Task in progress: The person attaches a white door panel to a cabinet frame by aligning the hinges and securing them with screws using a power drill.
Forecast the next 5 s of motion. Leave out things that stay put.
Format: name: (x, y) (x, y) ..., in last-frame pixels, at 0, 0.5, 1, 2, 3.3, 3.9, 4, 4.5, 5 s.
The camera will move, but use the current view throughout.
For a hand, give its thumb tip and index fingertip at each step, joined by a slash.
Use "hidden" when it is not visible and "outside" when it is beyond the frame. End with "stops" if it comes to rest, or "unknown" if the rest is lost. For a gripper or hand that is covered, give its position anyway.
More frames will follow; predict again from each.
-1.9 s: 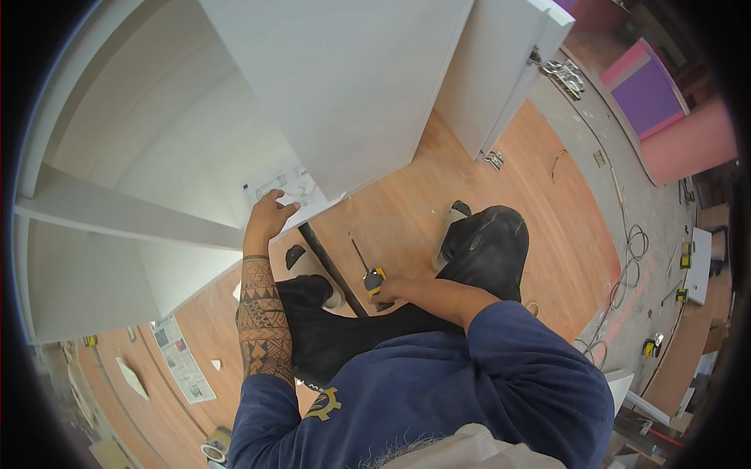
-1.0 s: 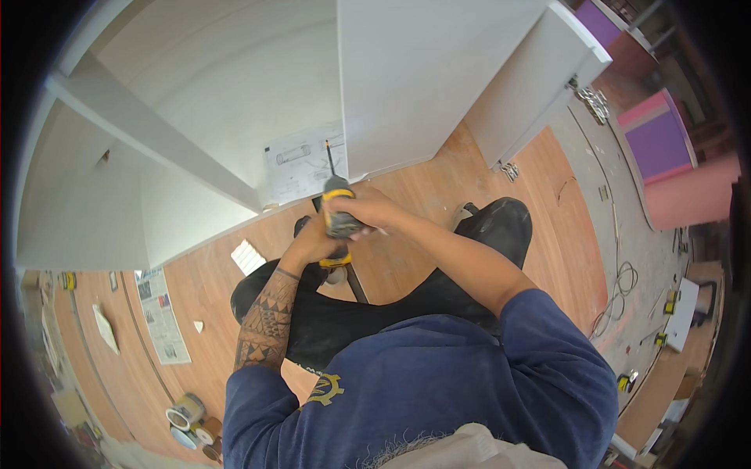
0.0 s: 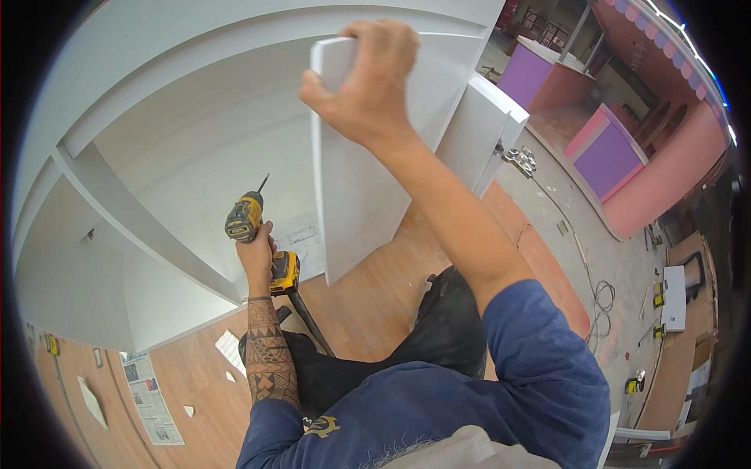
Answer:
yellow and black cordless drill: (256, 234) (307, 223) (349, 253) (357, 257) (353, 256) (350, 227) (337, 241) (238, 354) (202, 435)
white hinged cabinet door: (375, 164) (470, 183) (496, 180) (501, 188) (504, 181) (498, 203) (492, 190) (493, 180) (554, 191)
left hand: (269, 222)/(266, 222) (320, 208)/(318, 211) (349, 235)/(356, 240) (357, 240)/(364, 243) (352, 238)/(360, 242) (355, 214)/(360, 215) (350, 227)/(358, 223) (234, 356)/(241, 323) (205, 438)/(190, 405)
right hand: (316, 73)/(352, 34) (546, 160)/(557, 115) (460, 282)/(466, 262) (466, 299)/(470, 271) (465, 297)/(472, 272) (488, 274)/(494, 268) (493, 260)/(497, 259) (503, 238)/(510, 228) (493, 257)/(518, 242)

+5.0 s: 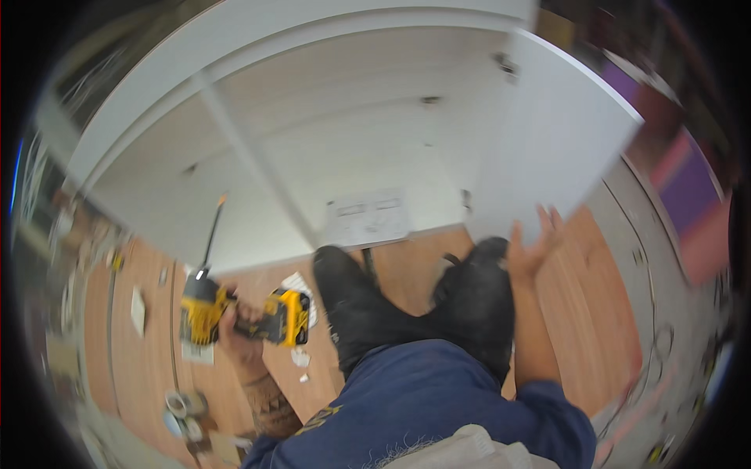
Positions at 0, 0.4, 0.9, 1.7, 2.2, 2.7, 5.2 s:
yellow and black cordless drill: (232, 313) (231, 328) (255, 295) (348, 308) (338, 306) (332, 303) (332, 303)
white hinged cabinet door: (552, 135) (497, 88) stops
white hinged cabinet door: hidden hidden (471, 149) (563, 213) outside (603, 27) hidden
left hand: (232, 304)/(235, 281) (238, 337)/(236, 275) (244, 245)/(278, 266) (353, 290)/(356, 294) (351, 294)/(357, 295) (334, 279)/(332, 280) unknown
right hand: (526, 220)/(549, 207) (677, 293)/(685, 285) (468, 15)/(496, 36) (497, 5)/(501, 3) (605, 26)/(628, 27) (657, 64)/(680, 91) unknown

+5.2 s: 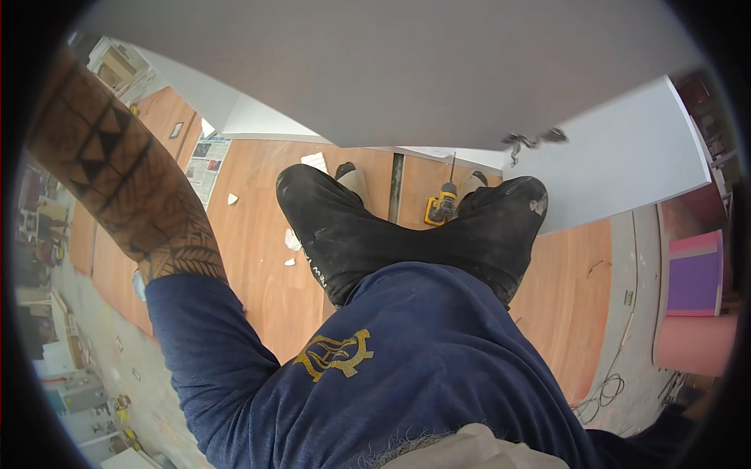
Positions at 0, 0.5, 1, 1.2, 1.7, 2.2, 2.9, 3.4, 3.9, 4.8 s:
white hinged cabinet door: hidden (261, 27) (311, 31) (323, 26) (333, 27) (327, 27) (310, 20) (294, 42) (303, 33) (303, 59)

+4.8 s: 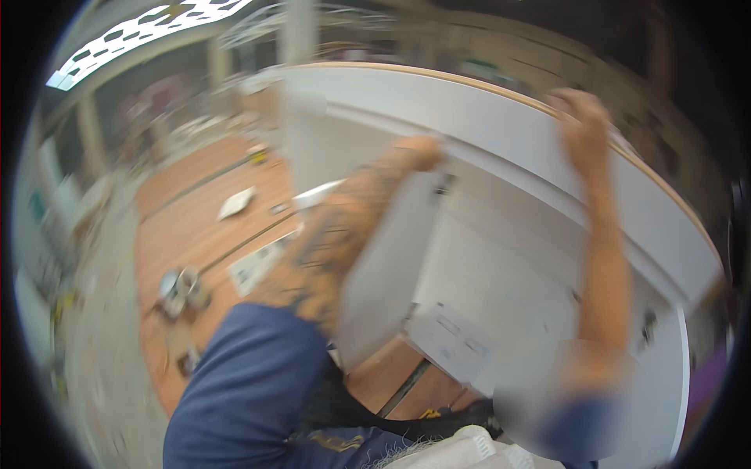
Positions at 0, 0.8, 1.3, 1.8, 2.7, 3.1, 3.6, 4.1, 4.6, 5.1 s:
yellow and black cordless drill: (434, 414) (434, 414) (434, 414) (434, 414) (434, 414) (434, 414) (434, 414) (434, 414) (424, 410) (444, 384)
white hinged cabinet door: (387, 258) (379, 201) (403, 256) (351, 252) (387, 265) (384, 265) (385, 261) (380, 258) (364, 251) (370, 252)
left hand: (433, 162)/(429, 162) (452, 165)/(453, 159) (449, 162)/(447, 156) (426, 137)/(419, 132) (447, 155)/(431, 153) (441, 157)/(425, 153) (438, 156)/(426, 153) (446, 165)/(432, 158) (433, 148)/(415, 135) (431, 156)/(423, 134)
right hand: (556, 107)/(558, 101) (591, 104)/(592, 105) (576, 211)/(586, 205) (471, 373)/(476, 380) (468, 375)/(467, 375) (465, 372)/(463, 375) (463, 375)/(461, 378) (462, 382)/(460, 386) (415, 408)/(431, 413) (432, 383)/(447, 385)

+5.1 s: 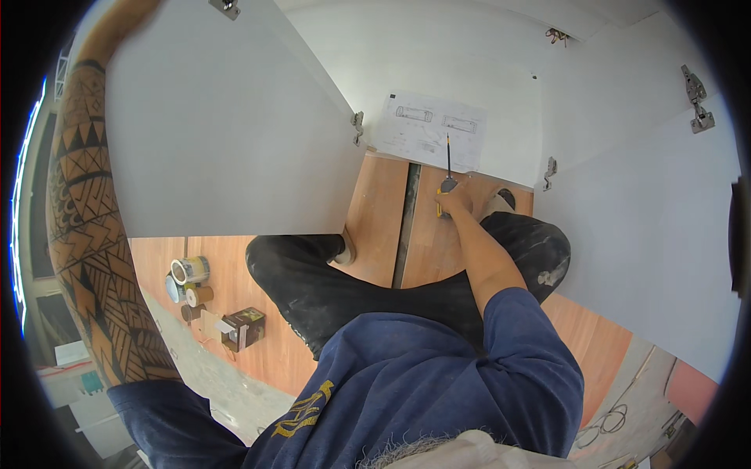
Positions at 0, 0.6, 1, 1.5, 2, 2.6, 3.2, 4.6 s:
yellow and black cordless drill: (447, 195) (447, 186) (445, 189) (436, 196) (445, 191) (452, 133) outside outside
white hinged cabinet door: (229, 129) (228, 116) (227, 124) (201, 114) (212, 109) (222, 107) (209, 111) (211, 100)
right hand: (436, 195)/(456, 187) (434, 188)/(453, 186) (434, 188)/(446, 192) (432, 217)/(441, 211) (434, 195)/(442, 194) (442, 133)/(449, 127) (402, 2)/outside outside

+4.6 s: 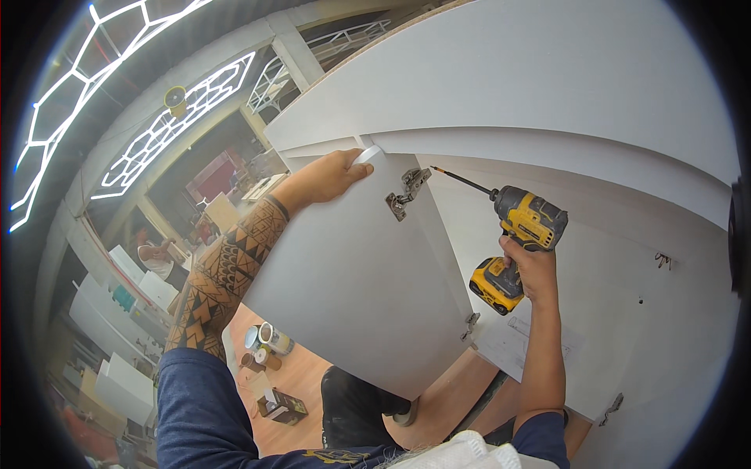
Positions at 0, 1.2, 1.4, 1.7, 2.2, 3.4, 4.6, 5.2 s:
yellow and black cordless drill: (520, 240) (513, 244) (513, 243) (514, 239) (517, 238) (515, 234) (516, 232) (556, 303)
white hinged cabinet door: (364, 276) (363, 274) (360, 277) (357, 280) (360, 281) (365, 285) (369, 289) (371, 293)
left hand: (370, 163)/(363, 161) (379, 160)/(372, 159) (380, 163)/(372, 161) (380, 166)/(372, 163) (382, 168)/(374, 164) (384, 172)/(375, 170) (391, 172)/(380, 171) (376, 175)/(360, 172)
right hand: (503, 237)/(506, 224) (495, 240)/(499, 229) (494, 238)/(498, 223) (493, 235)/(497, 221) (495, 232)/(499, 220) (495, 226)/(497, 220) (494, 228)/(497, 219) (547, 289)/(552, 277)

